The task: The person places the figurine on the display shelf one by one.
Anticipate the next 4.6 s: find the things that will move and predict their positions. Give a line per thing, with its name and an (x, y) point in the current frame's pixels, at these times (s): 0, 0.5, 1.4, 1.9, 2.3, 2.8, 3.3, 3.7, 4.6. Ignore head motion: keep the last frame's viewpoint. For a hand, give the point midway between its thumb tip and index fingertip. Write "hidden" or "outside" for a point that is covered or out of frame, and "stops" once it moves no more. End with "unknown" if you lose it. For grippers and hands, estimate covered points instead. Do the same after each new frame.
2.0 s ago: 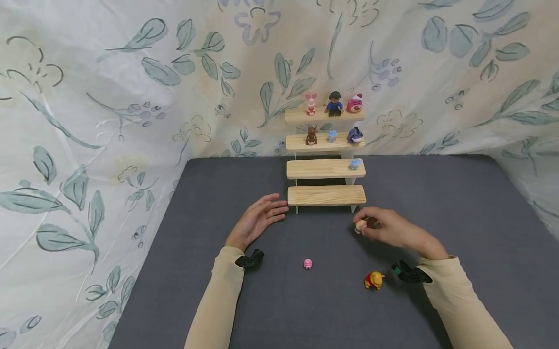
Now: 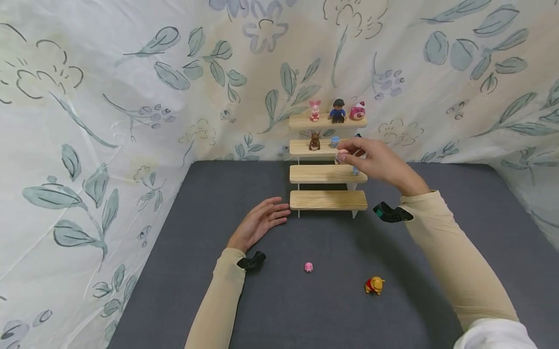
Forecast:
small pale pink and beige figurine: (341, 157) (338, 161) (334, 169) stops
right hand: (339, 154) (337, 158) (335, 164) (333, 165) (333, 164) (332, 165) (333, 165) (336, 165) (336, 160)

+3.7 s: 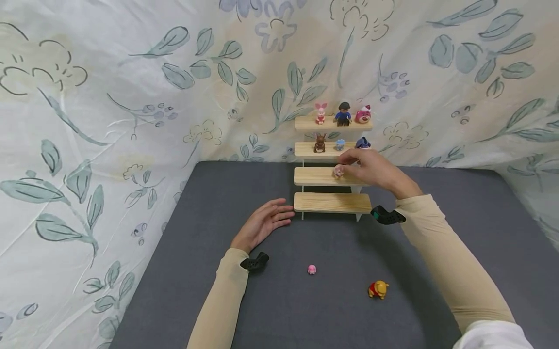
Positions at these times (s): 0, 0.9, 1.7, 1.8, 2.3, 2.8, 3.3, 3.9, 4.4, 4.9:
tiny bright pink figurine: (312, 269) (312, 269) (312, 269) (312, 269) (312, 269) (311, 268) (310, 266) (305, 258) (306, 249) (310, 246)
right hand: (341, 165) (341, 160) (317, 191) (315, 196) (304, 227) (301, 258) (303, 272) (300, 267) (304, 257) (306, 255)

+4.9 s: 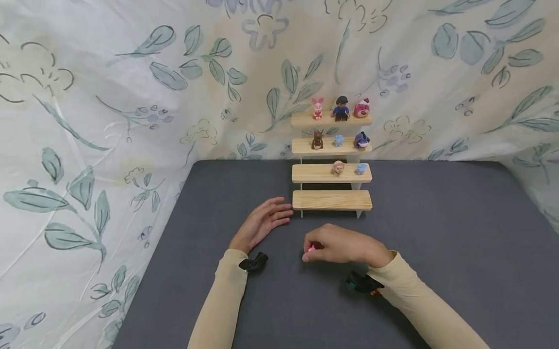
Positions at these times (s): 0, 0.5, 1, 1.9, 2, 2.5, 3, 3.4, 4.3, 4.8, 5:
tiny bright pink figurine: (311, 249) (311, 232) (318, 214) (324, 178) (322, 175) (317, 162) (313, 164) (314, 166) (313, 171) stops
right hand: (307, 260) (308, 237) (316, 218) (321, 180) (320, 177) (313, 166) (311, 167) (311, 170) (310, 176) (309, 174) (310, 169)

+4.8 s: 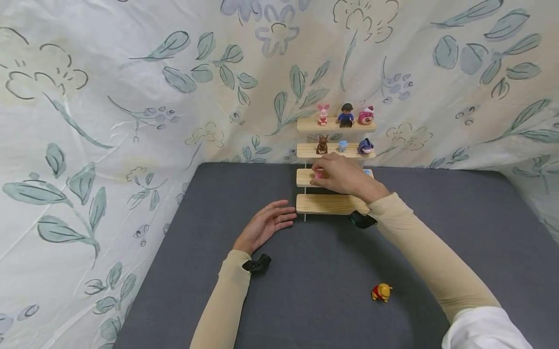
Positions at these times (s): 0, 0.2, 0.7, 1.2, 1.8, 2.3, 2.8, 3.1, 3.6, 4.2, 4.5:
Winnie the Pooh figurine: (382, 293) (382, 293) (382, 293) (382, 293) (382, 293) (382, 293) (382, 293) (381, 290) (375, 281) (362, 268) (361, 264)
right hand: (314, 177) (315, 171) (330, 186) (354, 210) (373, 258) (377, 280) (381, 299) (381, 299) (373, 286) (361, 262) (362, 257)

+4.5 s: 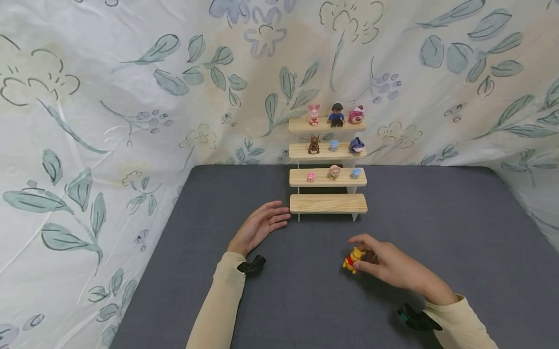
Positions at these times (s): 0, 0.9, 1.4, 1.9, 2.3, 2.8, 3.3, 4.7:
Winnie the Pooh figurine: (353, 261) (353, 234) (351, 221) (344, 206) (341, 195) (333, 190) (328, 194) (327, 201)
right hand: (353, 254) (355, 231) (352, 218) (345, 204) (341, 193) (334, 188) (329, 192) (327, 201)

